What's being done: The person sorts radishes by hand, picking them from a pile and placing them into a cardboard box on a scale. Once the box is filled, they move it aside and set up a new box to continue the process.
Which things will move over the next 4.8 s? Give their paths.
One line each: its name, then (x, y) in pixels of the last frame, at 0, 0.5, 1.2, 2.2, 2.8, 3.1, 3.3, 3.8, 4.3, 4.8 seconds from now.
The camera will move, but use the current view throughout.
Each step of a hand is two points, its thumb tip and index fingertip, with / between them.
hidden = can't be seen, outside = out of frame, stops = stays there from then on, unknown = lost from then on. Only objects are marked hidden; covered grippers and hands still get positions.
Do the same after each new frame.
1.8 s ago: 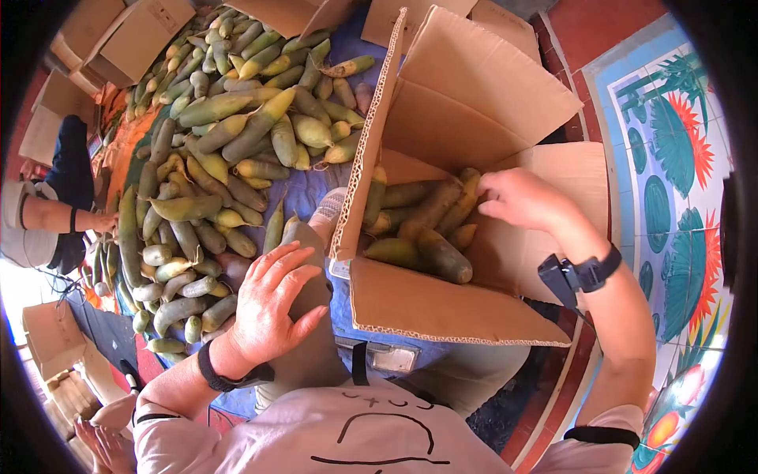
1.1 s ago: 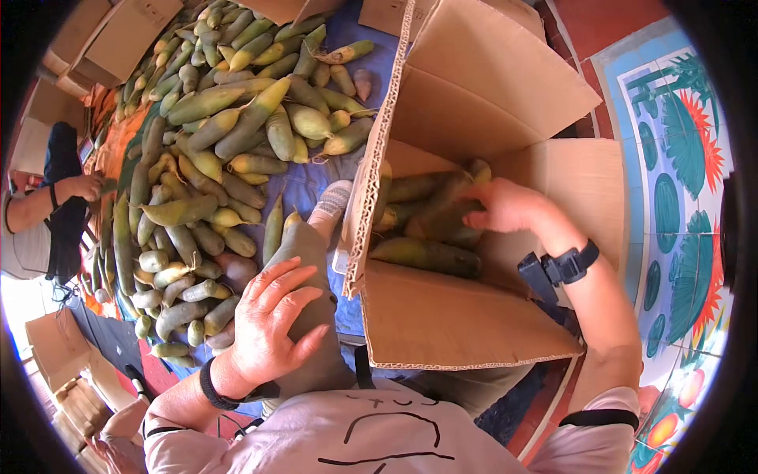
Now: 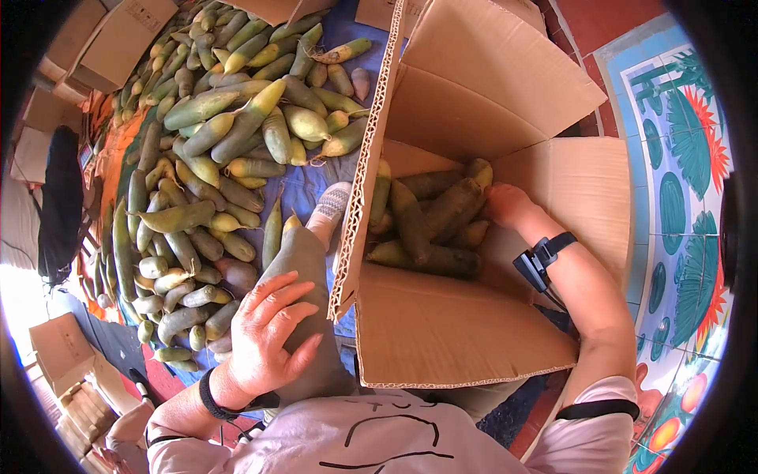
plump pale green radish: (471, 235) (468, 238) (469, 236) outside hidden hidden hidden hidden hidden hidden
left hand: (314, 335)/(311, 310) (313, 335)/(311, 310) (313, 334)/(310, 310) (325, 426)/(284, 430) (154, 309)/(130, 303) (194, 310)/(189, 296) (206, 318)/(208, 307) (230, 332)/(231, 326) (223, 359)/(220, 344) (236, 335)/(240, 317)
right hand: (492, 207)/(492, 206) (489, 234)/(484, 227) (489, 226)/(488, 228) outside (470, 460)/(474, 438) outside/(501, 458) (509, 470)/(514, 455) (547, 415)/(544, 407) (558, 407)/(552, 401) (615, 375)/(615, 361)

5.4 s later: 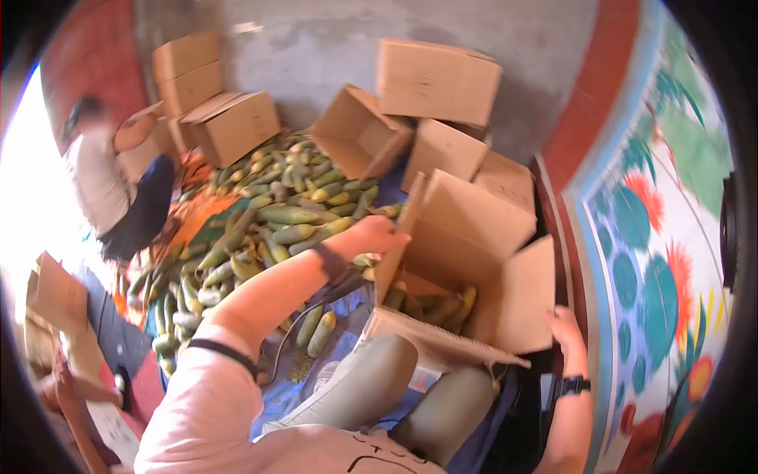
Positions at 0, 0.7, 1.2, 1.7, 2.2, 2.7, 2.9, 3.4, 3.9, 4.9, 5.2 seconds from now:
open cardboard box: (462, 278) (453, 283) (292, 241) (139, 343) (164, 403) (153, 396) (139, 357) stops
left hand: (409, 238)/(386, 250) (383, 258)/(378, 263) (162, 253)/(167, 255) (84, 385)/(84, 389) (123, 423)/(127, 423) (104, 353)/(102, 340) (159, 327)/(165, 312) (306, 342)/(307, 337) (290, 381)/(285, 376) (303, 372)/(300, 368) (364, 346)/(368, 337)
right hand: (543, 313)/(542, 315) (535, 315)/(535, 310) (401, 222)/(407, 221) (154, 283)/(159, 281) (288, 321)/(291, 319) (456, 326)/(448, 325) (503, 352)/(496, 351) (508, 379)/(507, 378) (520, 386)/(518, 385) stops

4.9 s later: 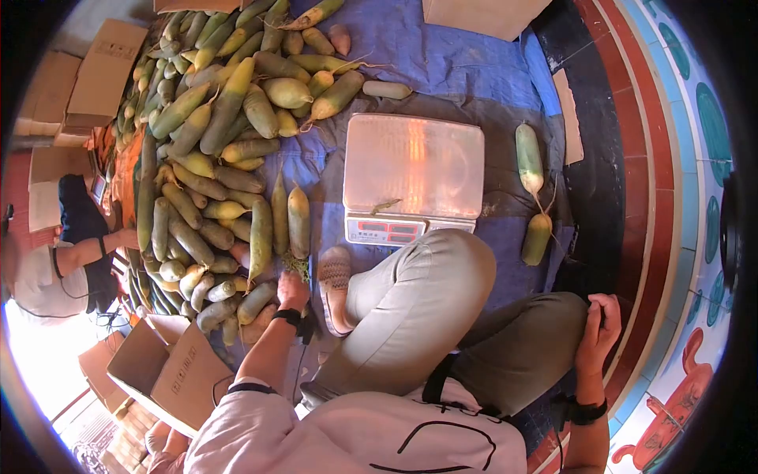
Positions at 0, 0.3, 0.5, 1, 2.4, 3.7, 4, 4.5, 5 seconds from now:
open cardboard box: (168, 373) (168, 373) (168, 373) (168, 373) (168, 373) (168, 373) (168, 373) (168, 373) (108, 269)
left hand: (303, 282)/(298, 277) (353, 228)/(353, 213) (375, 214)/(379, 197) (391, 217)/(392, 213) (273, 264)/(273, 264) (297, 290)/(292, 276) (287, 302)/(275, 287) (204, 345)/(165, 337) (162, 416)/(131, 417)

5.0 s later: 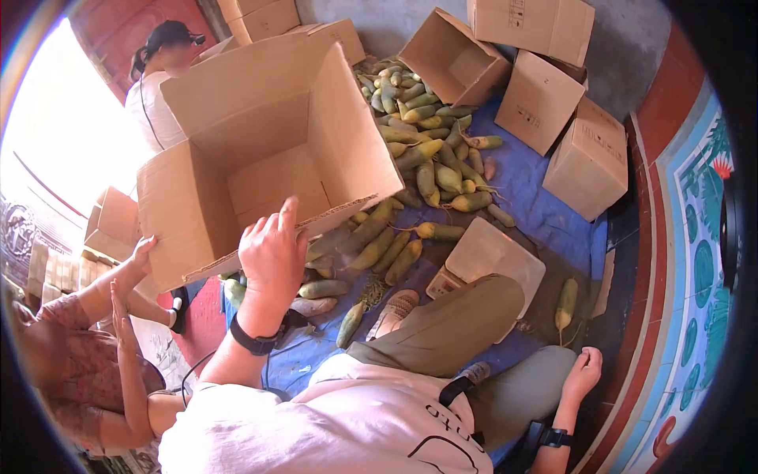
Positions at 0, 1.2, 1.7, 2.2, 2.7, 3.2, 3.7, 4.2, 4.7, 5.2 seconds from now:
open cardboard box: (270, 160) (290, 151) (414, 121) (543, 193) (568, 212) (555, 221) stops
left hand: (303, 234)/(296, 204) (295, 108)/(283, 103) (416, 50)/(398, 41) (570, 132)/(562, 122) (571, 253)/(568, 250) (534, 214)/(538, 248) (444, 186)/(429, 212) (402, 207)/(387, 214) (388, 219)/(366, 226) (395, 188)/(384, 215)
right hand: (587, 353)/(587, 351) (588, 352)/(588, 351) (586, 348)/(586, 347) (587, 352)/(588, 351) (587, 349)/(587, 348) (587, 343)/(587, 343) (589, 336)/(589, 337) stops

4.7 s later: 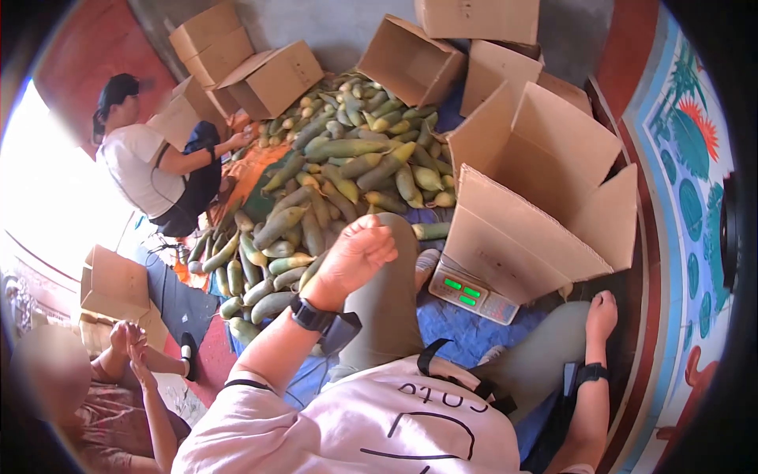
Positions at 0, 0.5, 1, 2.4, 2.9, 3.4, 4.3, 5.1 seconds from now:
left hand: (385, 228)/(366, 238) (384, 198)/(379, 225) (409, 190)/(408, 203) (402, 192)/(411, 194) (395, 199)/(396, 197) (391, 206)/(393, 197) (394, 201)/(402, 192) (410, 216)/(414, 198)

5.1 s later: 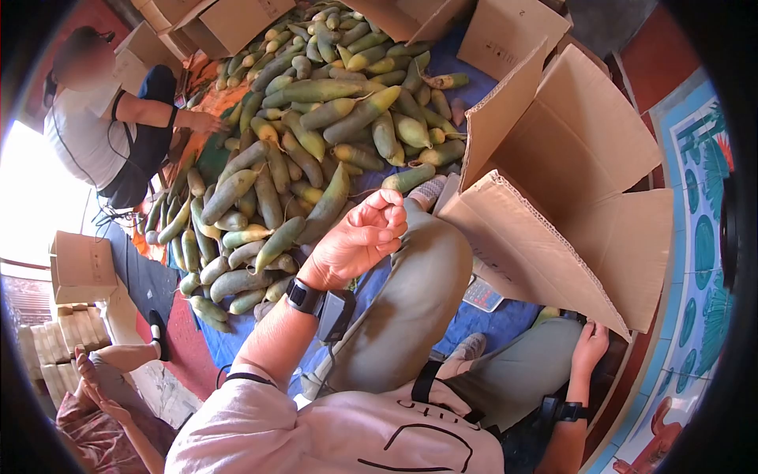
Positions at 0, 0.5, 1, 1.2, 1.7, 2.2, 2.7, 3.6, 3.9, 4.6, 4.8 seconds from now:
open cardboard box: (557, 196) (557, 196) (557, 196) (557, 196) (557, 196) (557, 196) (557, 196) (568, 214) (554, 218) stops
long green radish with thin root: (278, 243) (282, 239) (284, 238) (287, 233) (298, 200) (550, 444) (667, 366) (621, 285) (612, 284) hidden hidden
left hand: (390, 236)/(398, 202) (306, 222)/(305, 207) (286, 261)/(264, 249) (290, 252)/(279, 259) (296, 240)/(297, 235) (483, 390)/(509, 345) (559, 300)/(614, 234) (519, 280)/(521, 257) (490, 271)/(518, 214) (475, 272)/(495, 233) (479, 270)/(490, 231)
right hand: (593, 322)/(593, 319) (593, 323)/(594, 320) (593, 325)/(594, 322) (592, 324)/(594, 319) (601, 337)/(601, 332) (549, 416)/(599, 392) (634, 375)/(667, 355) (625, 310)/(640, 291) (626, 303)/(640, 282) (576, 305)/(570, 309) (581, 293)/(578, 290)

